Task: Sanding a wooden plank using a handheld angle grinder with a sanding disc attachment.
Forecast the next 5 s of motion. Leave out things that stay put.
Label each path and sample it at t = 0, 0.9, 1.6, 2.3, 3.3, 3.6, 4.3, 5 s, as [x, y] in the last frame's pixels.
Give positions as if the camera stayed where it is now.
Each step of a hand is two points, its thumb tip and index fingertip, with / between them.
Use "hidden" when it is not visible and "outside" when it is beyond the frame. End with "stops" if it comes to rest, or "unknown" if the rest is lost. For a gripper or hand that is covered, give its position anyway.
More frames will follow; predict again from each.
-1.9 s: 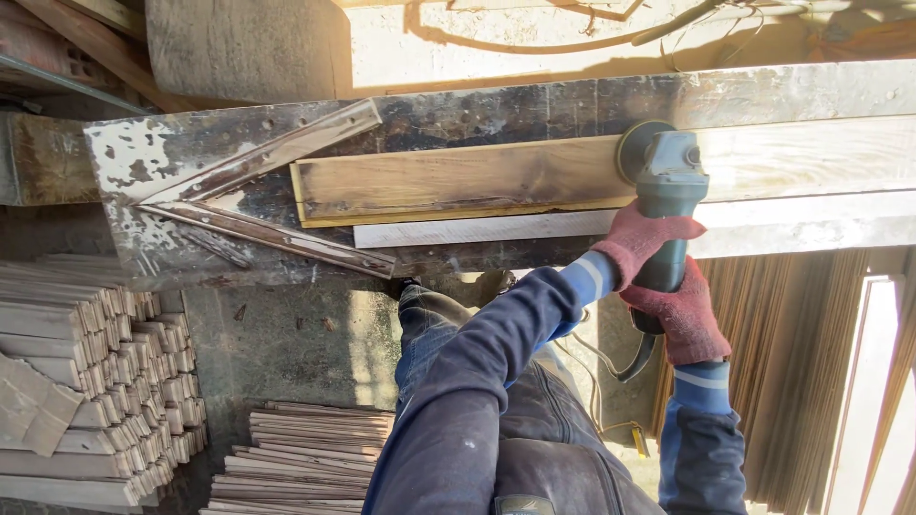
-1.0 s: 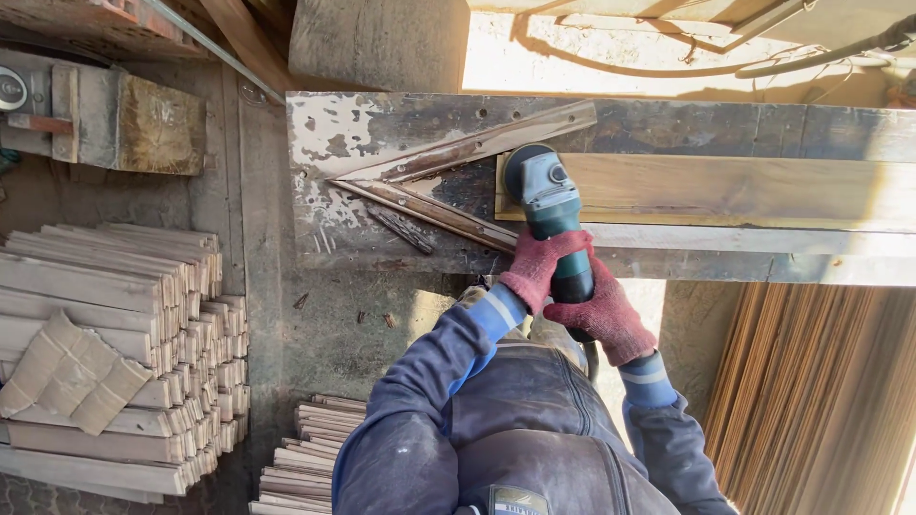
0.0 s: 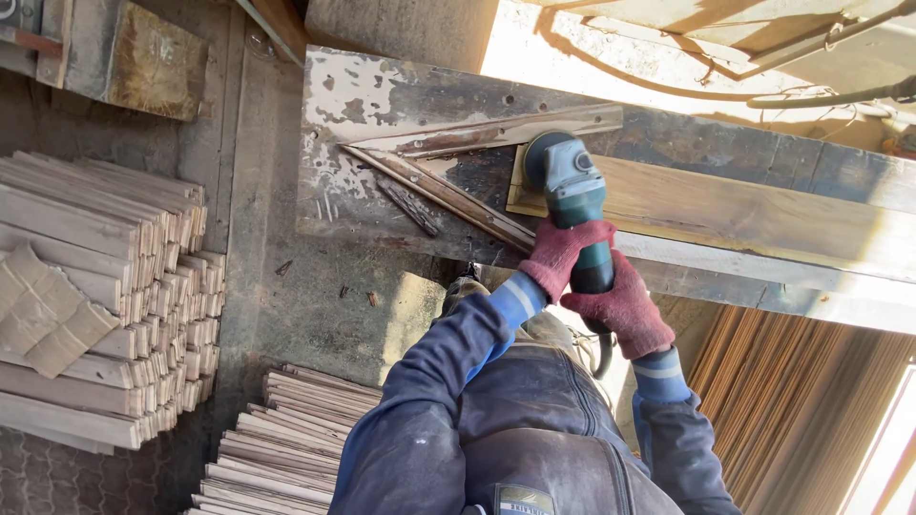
teal angle grinder with sanding disc: [577, 212] [574, 220] [629, 227] [585, 225] [618, 229] [762, 253] [658, 233] [583, 222]
left hand: [620, 229]/[594, 211] [609, 237]/[589, 225] [659, 250]/[639, 232] [624, 250]/[600, 233] [655, 261]/[632, 240] [783, 281]/[761, 256] [701, 259]/[672, 239] [622, 237]/[595, 223]
right hand: [549, 307]/[579, 271] [541, 317]/[572, 277] [571, 314]/[610, 285] [553, 315]/[586, 279] [578, 314]/[614, 281] [689, 320]/[727, 306] [615, 326]/[648, 291] [570, 320]/[597, 276]

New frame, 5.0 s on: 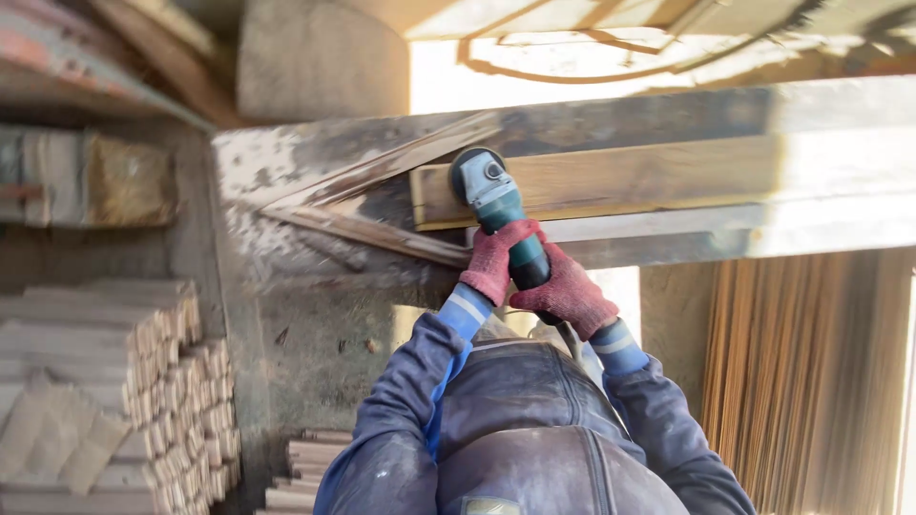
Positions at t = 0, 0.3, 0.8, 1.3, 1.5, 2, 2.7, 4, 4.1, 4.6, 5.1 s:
teal angle grinder with sanding disc: [502, 216] [658, 203] [903, 205] [775, 207] [696, 208] [515, 212] [623, 211] [610, 255] [574, 255] [490, 262] [628, 260]
left hand: [540, 222]/[521, 215] [698, 224]/[664, 211] outside/[884, 212] [803, 226]/[771, 213] [735, 228]/[702, 211] [557, 219]/[538, 209] [662, 225]/[635, 215] [641, 279]/[622, 260] [608, 277]/[590, 258] [525, 273]/[508, 261] [661, 283]/[642, 264]
right hand: [504, 309]/[528, 264] [635, 285]/[662, 251] [838, 273]/[872, 256] [726, 287]/[755, 264] [655, 296]/[683, 266] [510, 310]/[535, 268] [607, 302]/[633, 268] [563, 336]/[596, 313] [531, 338]/[566, 310] [475, 350]/[505, 296] [585, 342]/[617, 314]

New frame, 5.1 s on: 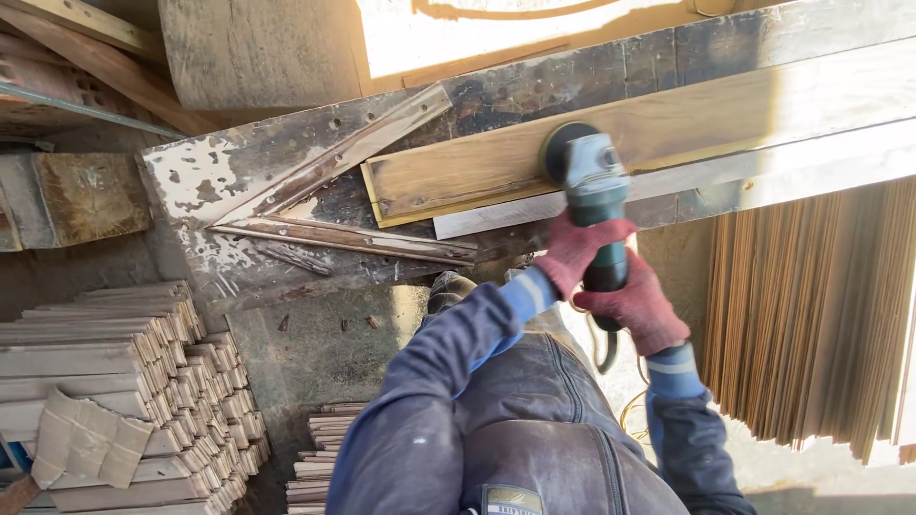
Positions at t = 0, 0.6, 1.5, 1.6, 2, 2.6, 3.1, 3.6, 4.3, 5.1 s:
teal angle grinder with sanding disc: [595, 207] [729, 165] [771, 125] [776, 126] [651, 159] [457, 203] [427, 210] [420, 222] [461, 220] [449, 217]
left hand: [634, 227]/[613, 208] [771, 185]/[738, 169] [814, 143]/[779, 129] [823, 144]/[782, 134] [694, 171]/[661, 162] [498, 203]/[479, 195] [465, 213]/[453, 201] [457, 228]/[444, 213] [494, 238]/[484, 222] [481, 229]/[470, 214]
right hand: [564, 306]/[594, 268] [676, 260]/[712, 225] [722, 224]/[753, 188] [720, 225]/[752, 189] [618, 263]/[645, 219] [463, 306]/[479, 255] [421, 316]/[439, 266] [421, 324]/[440, 272] [428, 313]/[462, 285] [422, 313]/[455, 278]

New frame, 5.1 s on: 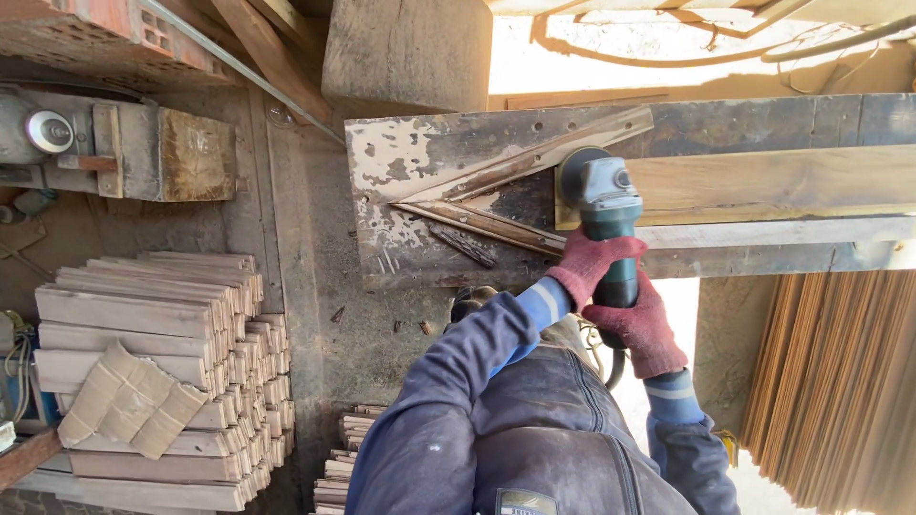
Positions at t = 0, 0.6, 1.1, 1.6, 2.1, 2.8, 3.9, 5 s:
teal angle grinder with sanding disc: [610, 227] [613, 229] [618, 240] [584, 233] [598, 238] [611, 236] [616, 260] [591, 250]
left hand: [640, 246]/[621, 229] [654, 245]/[630, 228] [660, 253]/[638, 237] [626, 251]/[600, 237] [637, 256]/[611, 241] [651, 259]/[628, 239] [646, 281]/[623, 258] [625, 270]/[606, 252]
right hand: [569, 315]/[604, 287] [585, 314]/[619, 280] [585, 328]/[619, 296] [558, 319]/[593, 279] [571, 323]/[606, 289] [576, 319]/[610, 287] [570, 340]/[607, 308] [563, 336]/[594, 301]

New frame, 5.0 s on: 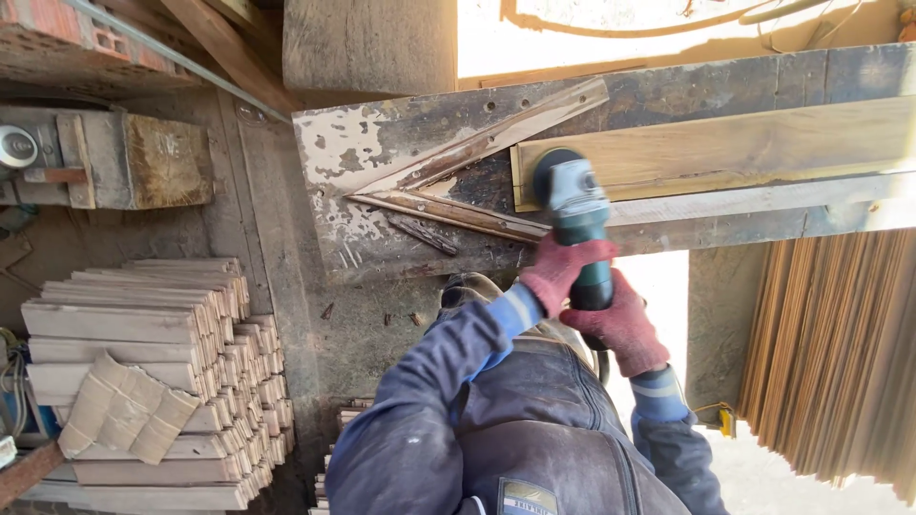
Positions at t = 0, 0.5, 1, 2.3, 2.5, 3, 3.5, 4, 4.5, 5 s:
teal angle grinder with sanding disc: [580, 229] [567, 226] [549, 218] [574, 226] [620, 224] [602, 219] [565, 217] [727, 192] [722, 181] [589, 212]
left hand: [616, 247]/[596, 230] [611, 246]/[588, 228] [591, 229]/[563, 220] [617, 247]/[593, 230] [650, 247]/[631, 226] [638, 239]/[615, 220] [609, 235]/[584, 218] [758, 217]/[735, 198] [747, 206]/[724, 186] [628, 236]/[604, 218]
right hand: [555, 320]/[586, 282] [543, 318]/[576, 276] [533, 307]/[566, 256] [553, 317]/[584, 275] [576, 314]/[610, 284] [565, 308]/[600, 278] [545, 303]/[575, 264] [665, 267]/[700, 252] [661, 259]/[699, 239] [553, 301]/[589, 262]

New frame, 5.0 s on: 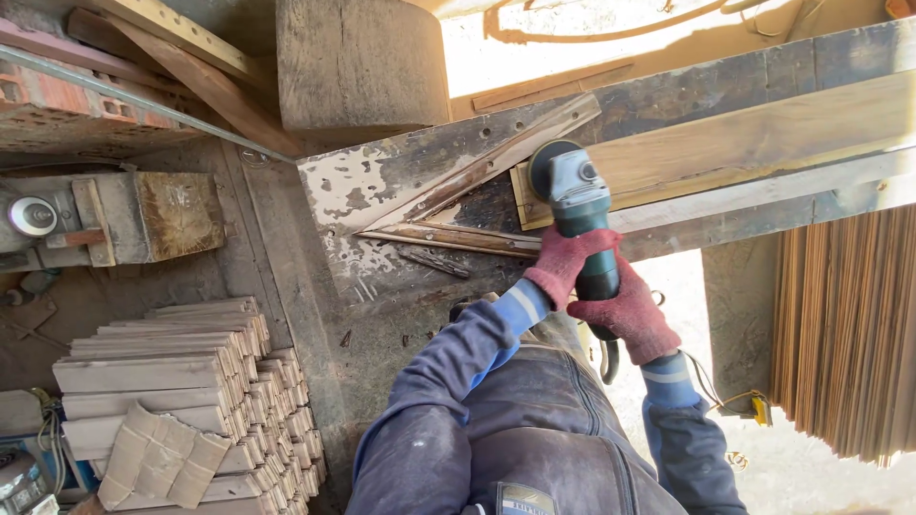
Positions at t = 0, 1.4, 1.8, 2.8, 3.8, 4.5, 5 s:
teal angle grinder with sanding disc: [582, 219] [863, 145] [668, 187] outside [665, 215] [651, 197] [569, 208]
left hand: [624, 238]/[598, 221] [891, 159]/[848, 144] [711, 199]/[677, 185] outside [709, 220]/[671, 207] [692, 201]/[657, 190] [614, 202]/[586, 197]
right hand: [557, 313]/[589, 268] [816, 243]/[851, 216] [645, 291]/[674, 248] outside [659, 326]/[681, 272] [655, 306]/[670, 255] [608, 302]/[609, 244]

